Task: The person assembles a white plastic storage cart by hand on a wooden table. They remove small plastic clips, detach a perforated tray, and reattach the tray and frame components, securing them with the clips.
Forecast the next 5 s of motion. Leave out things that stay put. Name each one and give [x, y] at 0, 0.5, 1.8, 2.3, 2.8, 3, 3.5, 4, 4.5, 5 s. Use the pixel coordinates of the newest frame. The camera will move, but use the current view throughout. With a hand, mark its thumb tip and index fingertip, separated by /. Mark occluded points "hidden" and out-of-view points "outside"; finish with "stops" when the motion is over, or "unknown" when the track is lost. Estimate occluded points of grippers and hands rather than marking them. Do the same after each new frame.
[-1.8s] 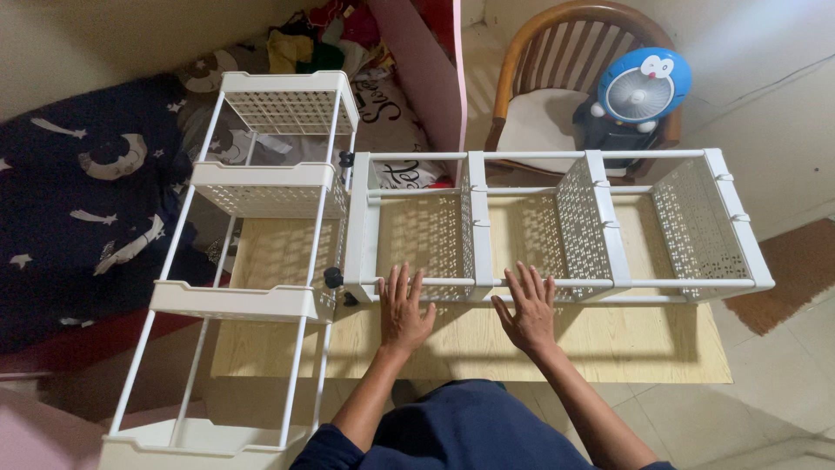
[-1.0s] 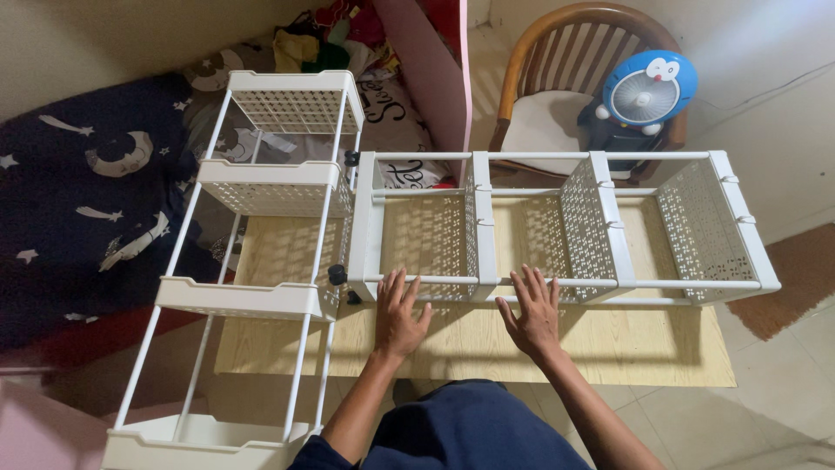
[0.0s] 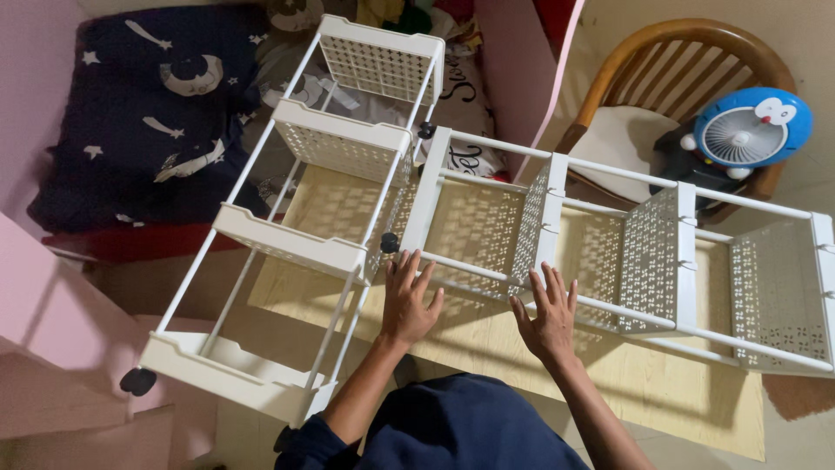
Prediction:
left hand: [440, 290]/[432, 262] [425, 295]/[411, 265] [406, 346]/[380, 319] [396, 349]/[373, 316] [431, 347]/[413, 311] [469, 359]/[447, 313] [561, 363]/[551, 320] [609, 336]/[604, 295] [655, 338]/[650, 299] [723, 337]/[711, 301]
right hand: [514, 299]/[532, 270] [495, 294]/[508, 263] [480, 305]/[481, 268] [484, 318]/[498, 286] [525, 337]/[547, 305] [558, 349]/[582, 317] [644, 366]/[675, 337] [692, 359]/[731, 337] [735, 354]/[772, 335] [790, 369]/[820, 345]

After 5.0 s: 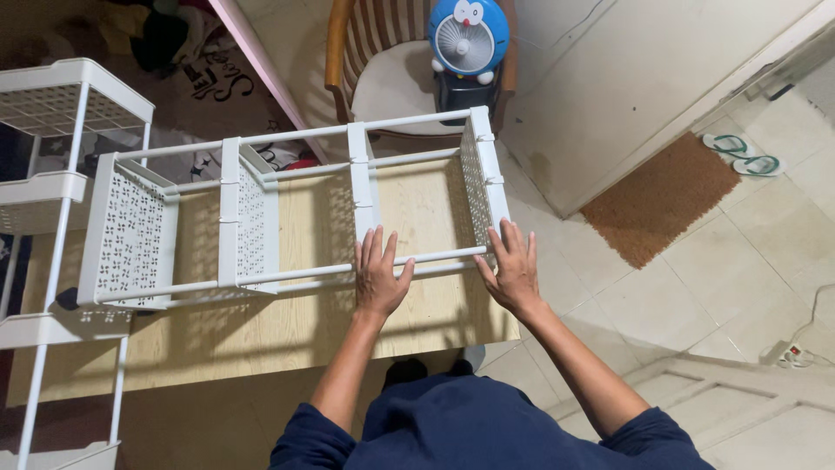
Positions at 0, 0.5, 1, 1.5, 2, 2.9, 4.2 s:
small white plastic clip: [494, 180] [494, 180] [494, 180] [494, 180] [497, 180] [508, 179] [474, 226]
left hand: [412, 261]/[394, 233] [426, 257]/[409, 237] [442, 256]/[436, 244] [471, 259]/[463, 248] [486, 253]/[476, 252] [485, 253]/[475, 248] [462, 228]/[463, 222]
right hand: [478, 260]/[492, 228] [482, 254]/[496, 224] [496, 231]/[512, 206] [504, 191]/[502, 187] [504, 179]/[496, 186] [515, 179]/[508, 185] [485, 230]/[476, 230]

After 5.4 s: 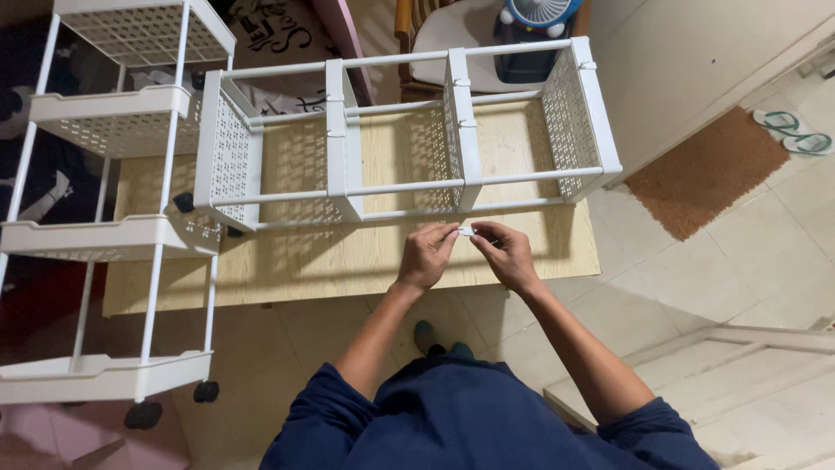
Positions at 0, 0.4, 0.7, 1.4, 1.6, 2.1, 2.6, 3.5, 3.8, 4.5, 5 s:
small white plastic clip: [466, 231] [438, 258] [410, 266] [377, 261] stops
left hand: [454, 233]/[456, 224] [429, 263]/[430, 253] [402, 271]/[403, 262] [372, 264]/[373, 257] [374, 262]/[375, 255] [376, 258]/[379, 255] [375, 261]/[379, 256] [376, 258]/[376, 250] [375, 280]/[372, 266] [421, 298]/[415, 284] [482, 247]/[476, 231]
right hand: [474, 237]/[474, 227] [450, 262]/[449, 252] [420, 271]/[420, 262] [385, 267]/[386, 256] [387, 264]/[388, 255] [391, 261]/[390, 252] [390, 261]/[391, 254] [394, 263]/[394, 250] [402, 273]/[407, 255] [480, 272]/[491, 250] [541, 231]/[554, 210]

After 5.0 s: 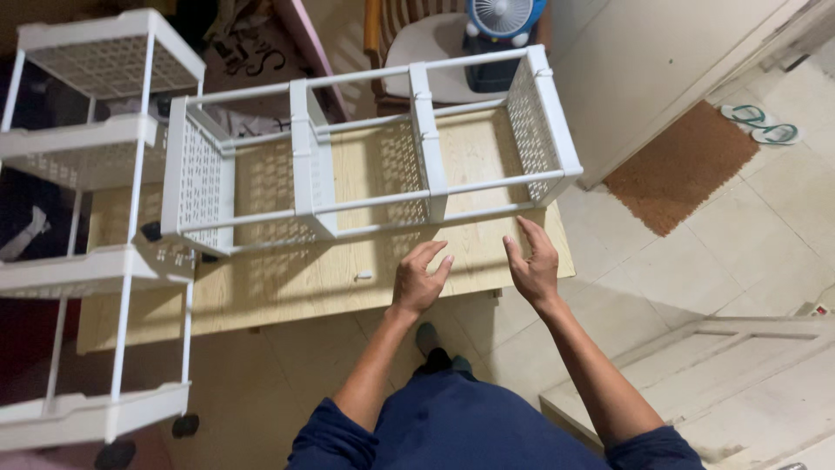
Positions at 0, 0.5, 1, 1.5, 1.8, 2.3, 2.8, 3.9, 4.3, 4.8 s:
small white plastic clip: [543, 73] [543, 73] [543, 73] [543, 73] [536, 90] [532, 91] [544, 90] [559, 97] [555, 110] [554, 116]
left hand: [451, 257]/[445, 242] [495, 208]/[489, 183] [545, 184]/[527, 163] [556, 190]/[525, 202] [552, 189]/[523, 203] [548, 188]/[521, 200] [547, 187]/[520, 198] [536, 167]/[529, 166] [540, 127]/[533, 117] [541, 124]/[539, 120]
right hand: [508, 238]/[519, 217] [546, 190]/[559, 173] [570, 140]/[576, 126] [550, 106]/[553, 103] [539, 94]/[534, 101] [534, 94]/[528, 101] [546, 93]/[541, 99] [555, 103]/[548, 112] [553, 113]/[546, 123] [552, 128]/[543, 137]

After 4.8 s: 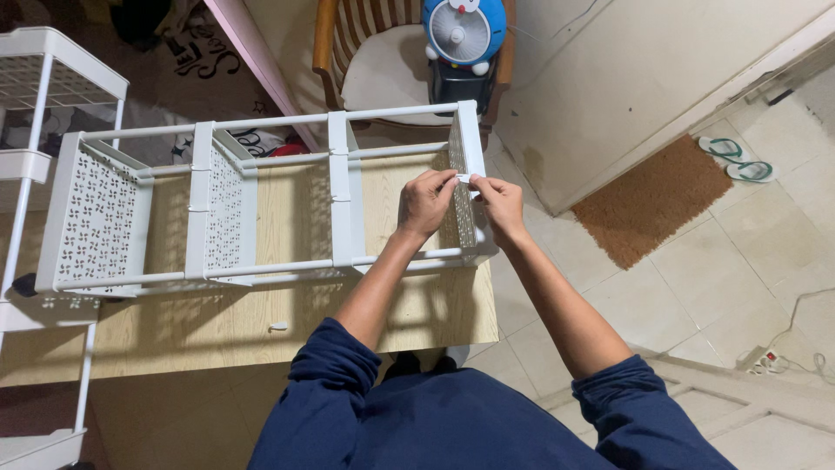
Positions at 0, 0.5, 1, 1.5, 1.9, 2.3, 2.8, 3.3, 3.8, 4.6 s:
small white plastic clip: [465, 178] [445, 207] [389, 256] [327, 329] [303, 358] [267, 358] [262, 354] [268, 352] [272, 351] [281, 348]
left hand: [456, 180]/[456, 174] [435, 209]/[434, 203] [378, 259]/[380, 250] [316, 336]/[320, 326] [289, 366]/[292, 355] [253, 367]/[257, 356] [243, 363]/[248, 354] [250, 361]/[255, 353] [253, 360]/[256, 351] [233, 386]/[234, 372]
right hand: [475, 178]/[468, 184] [455, 213]/[454, 201] [399, 263]/[401, 250] [335, 337]/[336, 324] [309, 365]/[309, 353] [267, 369]/[271, 358] [259, 364]/[264, 356] [262, 363]/[265, 355] [261, 364]/[265, 355] [273, 375]/[284, 358]

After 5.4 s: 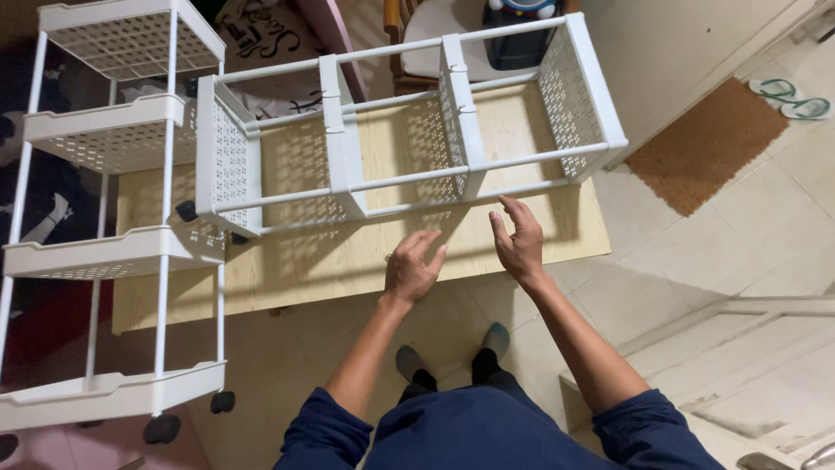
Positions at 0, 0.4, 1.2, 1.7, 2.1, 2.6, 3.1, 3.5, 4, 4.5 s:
left hand: [443, 247]/[438, 231] [537, 194]/[529, 176] [590, 152]/[581, 140] [600, 157]/[592, 152] [588, 164]/[580, 160] [585, 162]/[580, 164] [587, 163]/[579, 168] [591, 170]/[587, 162] [589, 163]/[581, 166] [595, 165]/[589, 158]
right hand: [493, 213]/[501, 196] [576, 169]/[584, 152] [621, 119]/[631, 106] [615, 120]/[609, 144] [614, 118]/[610, 146] [614, 117]/[608, 146] [615, 119]/[607, 142] [613, 120]/[605, 146] [613, 120]/[605, 145] [615, 118]/[604, 139]

